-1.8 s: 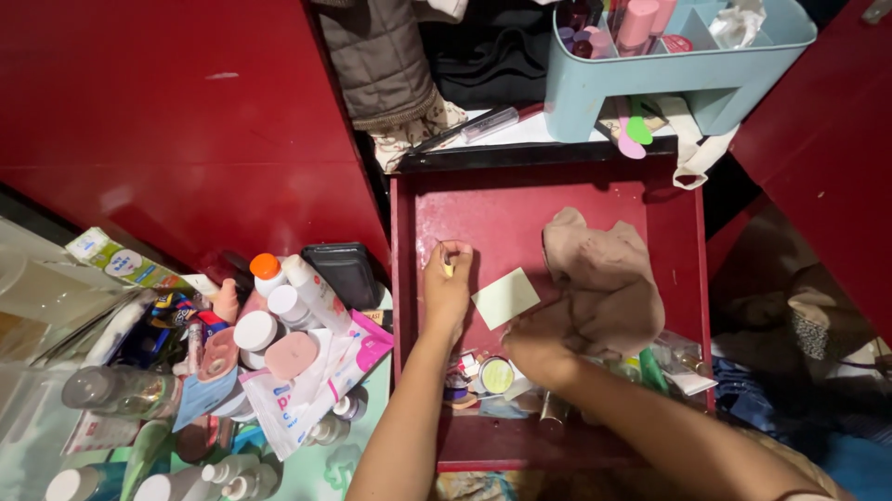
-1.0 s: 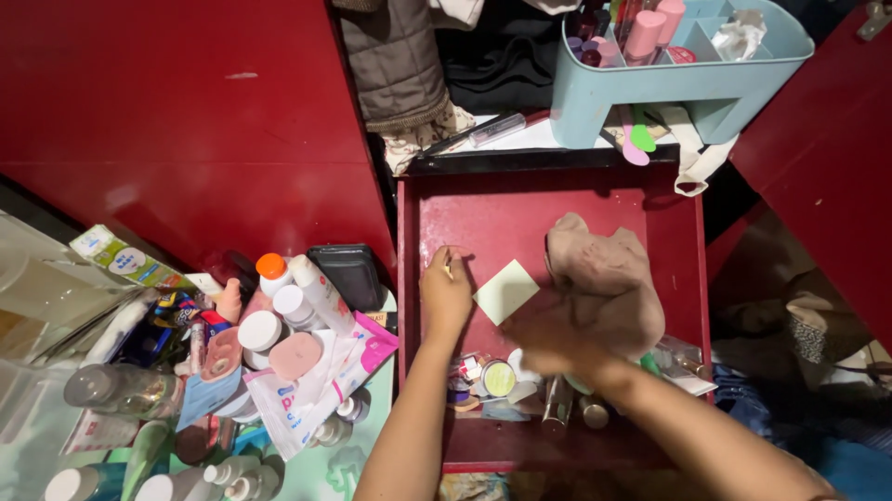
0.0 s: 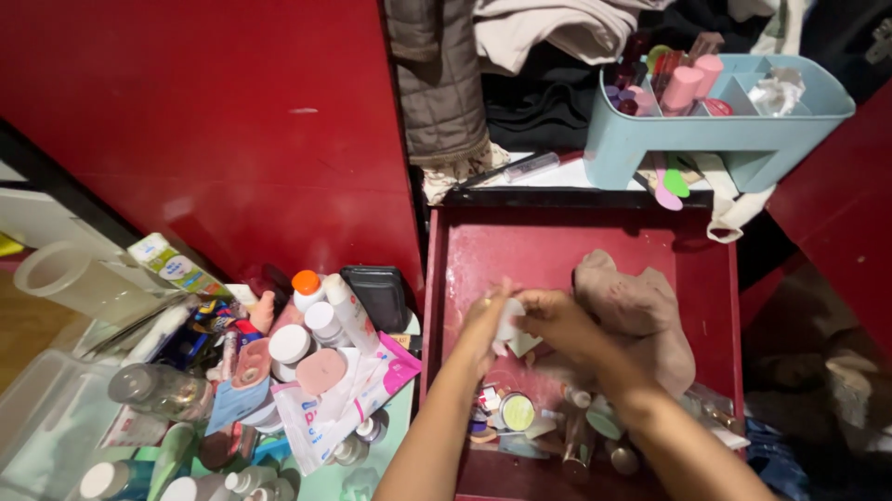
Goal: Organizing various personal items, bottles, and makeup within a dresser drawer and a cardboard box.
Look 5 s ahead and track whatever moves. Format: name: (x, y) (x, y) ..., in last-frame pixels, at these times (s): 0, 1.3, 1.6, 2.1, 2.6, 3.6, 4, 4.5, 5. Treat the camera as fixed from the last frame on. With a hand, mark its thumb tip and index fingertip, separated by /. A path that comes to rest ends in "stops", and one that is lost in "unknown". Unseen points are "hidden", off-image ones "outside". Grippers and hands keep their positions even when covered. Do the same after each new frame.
pale yellow bow hair clip: hidden hidden hidden hidden (490, 394) (530, 316) (537, 310) (566, 215) (523, 158)
left hand: (499, 279)/(516, 290) outside outside (491, 298)/(492, 289) (481, 310)/(488, 300) (502, 323)/(500, 328) (509, 333)/(514, 324) (504, 331)/(504, 327) (493, 312)/(491, 308)
right hand: (511, 322)/(505, 315) outside/(134, 474) (361, 311)/(359, 291) (479, 443)/(473, 420) (503, 384)/(496, 381) (541, 311)/(548, 315) (538, 320)/(533, 317) (590, 220)/(589, 201) (527, 179)/(530, 172)

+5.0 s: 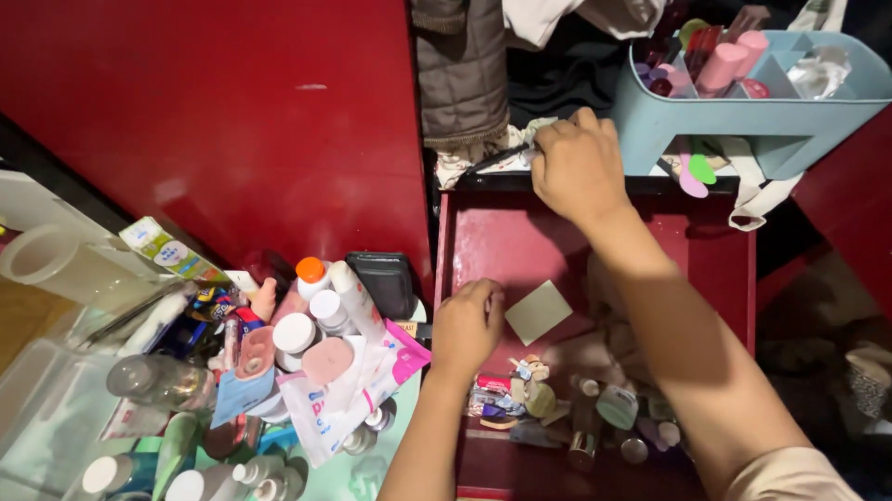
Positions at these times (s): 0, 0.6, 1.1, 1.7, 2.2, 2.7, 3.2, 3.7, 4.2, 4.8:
beige cloth: (613, 317) (613, 317) (613, 317) (613, 317) (627, 300) (595, 302) (602, 305) (669, 297) (721, 360) (824, 366)
mini makeup palette with pink bow charm: (493, 384) (493, 384) (510, 357) (531, 323) (554, 260) hidden hidden hidden (504, 269) (586, 238)
left hand: (499, 295)/(498, 291) (482, 286)/(482, 271) (483, 290)/(484, 271) (508, 293)/(525, 297) (511, 245)/(553, 238) (556, 287)/(579, 279) (564, 293)/(581, 292) (516, 260)/(534, 294) (472, 264)/(524, 249) (491, 259)/(541, 274)
right hand: (540, 153)/(543, 147) (530, 244)/(532, 249) (490, 385)/(473, 380) (534, 312)/(527, 308) (621, 275)/(622, 257) (562, 247)/(573, 240) (562, 243)/(572, 241) (673, 217)/(622, 232) (529, 304)/(527, 288) (577, 339)/(555, 275)

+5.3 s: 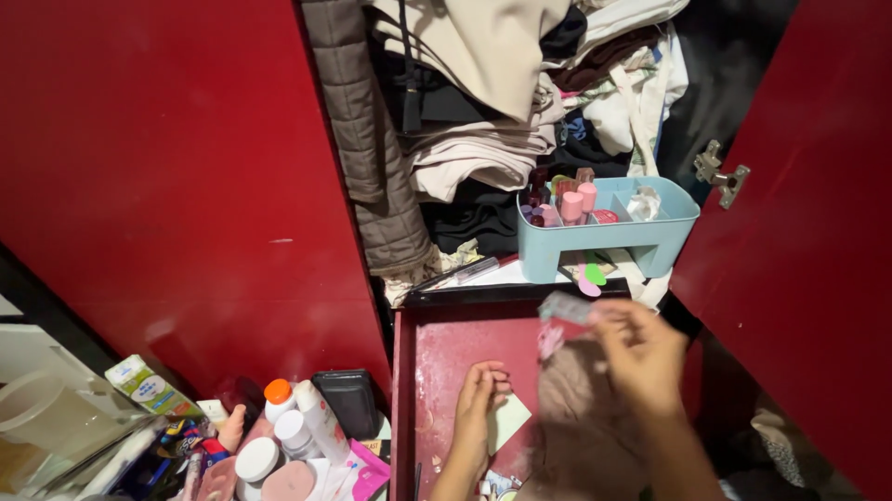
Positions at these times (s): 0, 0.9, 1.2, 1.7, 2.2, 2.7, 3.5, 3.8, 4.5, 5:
mini makeup palette with pink bow charm: (569, 309) (553, 327) (492, 369) (521, 341) (627, 271) (633, 270) (646, 182) (642, 191) (634, 210) (634, 210)
left hand: (484, 371)/(502, 368) (527, 396)/(496, 345) (476, 373)/(468, 345) (450, 372)/(457, 341) (465, 372)/(471, 351) (473, 373)/(476, 352) (476, 375)/(476, 352) (477, 375)/(476, 353) (410, 367)/(410, 352) (433, 376)/(437, 367)
right hand: (597, 321)/(598, 308) (576, 331)/(578, 323) (506, 375)/(506, 365) (537, 356)/(537, 332) (632, 276)/(635, 263) (641, 274)/(641, 264) (646, 180)/(653, 156) (631, 189)/(640, 181) (495, 468)/(475, 440) (490, 466)/(478, 457)

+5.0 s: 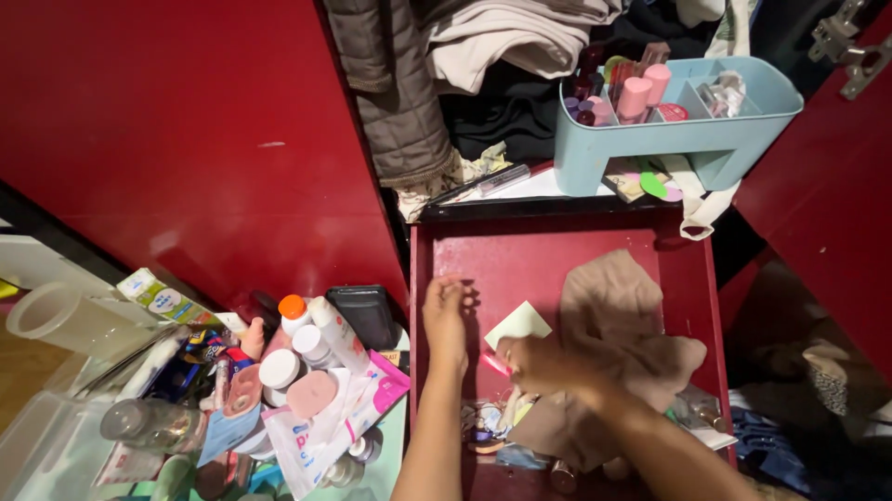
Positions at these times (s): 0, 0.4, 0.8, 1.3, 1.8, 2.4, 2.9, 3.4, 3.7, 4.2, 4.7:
beige cloth: (616, 348) (608, 356) (634, 350) (603, 307) (583, 305) (644, 304) (639, 357) (642, 352) (631, 348) (624, 345) (556, 371)
hot pink lip balm tube: (496, 363) (495, 322) (497, 303) hidden hidden (557, 289) (609, 232) (684, 74) (672, 89) (666, 99) (661, 107)
left hand: (458, 287)/(463, 278) (495, 292)/(509, 291) (486, 271)/(502, 270) (560, 276)/(586, 279) (520, 285)/(540, 269) (566, 292)/(568, 279) (578, 295)/(579, 288) (584, 303)/(584, 293) (584, 303)/(582, 294) (588, 306)/(585, 300) (529, 283)/(522, 269)
right hand: (515, 374)/(502, 366) (583, 340)/(592, 287) (599, 302)/(593, 290) (570, 281)/(575, 269) (532, 291)/(530, 293) (625, 247)/(632, 253) (623, 233)/(632, 206) (679, 70)/(695, 48) (670, 95)/(691, 28) (626, 87)/(625, 56) (580, 255)/(579, 249)

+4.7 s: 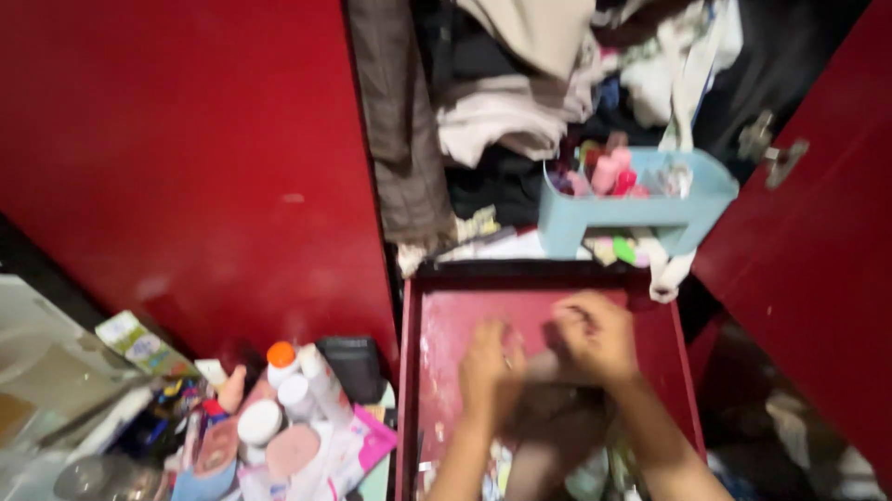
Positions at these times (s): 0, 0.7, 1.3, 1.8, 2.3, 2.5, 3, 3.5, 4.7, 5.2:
beige cloth: (551, 411) (566, 410) (567, 436) (573, 399) (576, 361) (571, 391) (552, 402) (561, 411) (620, 393) (620, 393)
cream ribbon bow clip: hidden (470, 450) (495, 380) (467, 367) (478, 355) (492, 364) (512, 362) (501, 365) (499, 352) (499, 237)
left hand: (513, 337)/(506, 324) (477, 372)/(474, 354) (500, 385)/(503, 390) (479, 354)/(501, 357) (476, 340)/(504, 336) (507, 361)/(526, 352) (539, 365)/(561, 352) (511, 356)/(520, 366) (510, 343)/(515, 357) (464, 332)/(464, 317)
right hand: (559, 312)/(558, 306) (482, 443)/(489, 447) (519, 381)/(512, 354) (608, 330)/(602, 319) (588, 337)/(586, 320) (516, 378)/(504, 350) (556, 338)/(542, 326) (580, 344)/(582, 323) (525, 372)/(515, 343) (510, 216)/(512, 209)

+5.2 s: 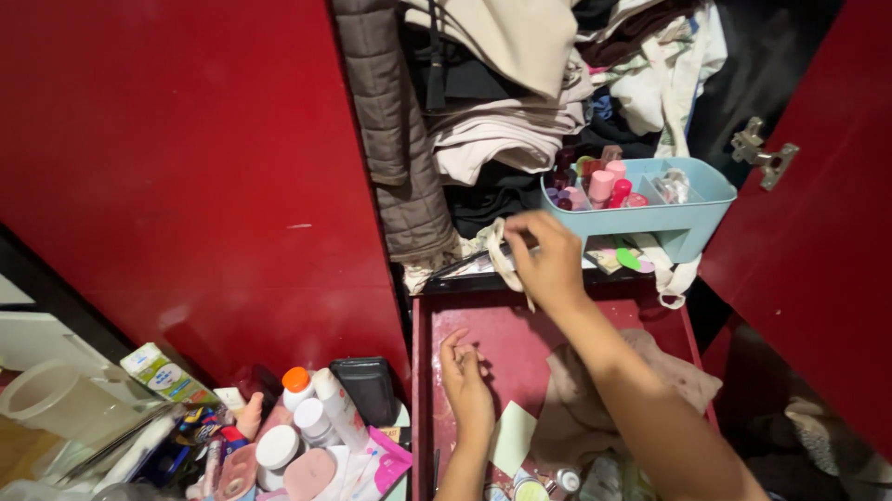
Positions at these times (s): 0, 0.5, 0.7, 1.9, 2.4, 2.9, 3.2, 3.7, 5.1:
cream ribbon bow clip: (499, 252) (481, 266) stops
small purple hair clip: hidden hidden hidden (507, 427) (526, 389) (545, 407) (536, 411) hidden (685, 286)
clear spiral hair tie: hidden hidden hidden (504, 464) (497, 445) (491, 436) (487, 426) (598, 329) (610, 288)
thin dark hair tie: hidden hidden hidden hidden hidden (465, 379) (462, 374) (487, 382) hidden
left hand: (470, 346)/(470, 331) (459, 346)/(463, 340) (439, 345)/(442, 335) (474, 366)/(484, 362) (508, 385)/(516, 410) (463, 357)/(463, 380) (457, 351)/(460, 373) (470, 363)/(477, 376) (504, 367)/(511, 361)
right hand: (509, 232)/(511, 225) (508, 259)/(490, 245) (518, 295)/(502, 284) (510, 428)/(502, 418) (532, 388)/(522, 378) (531, 391)/(516, 400) (500, 432)/(503, 429) (599, 328)/(592, 338) (641, 274)/(627, 273)

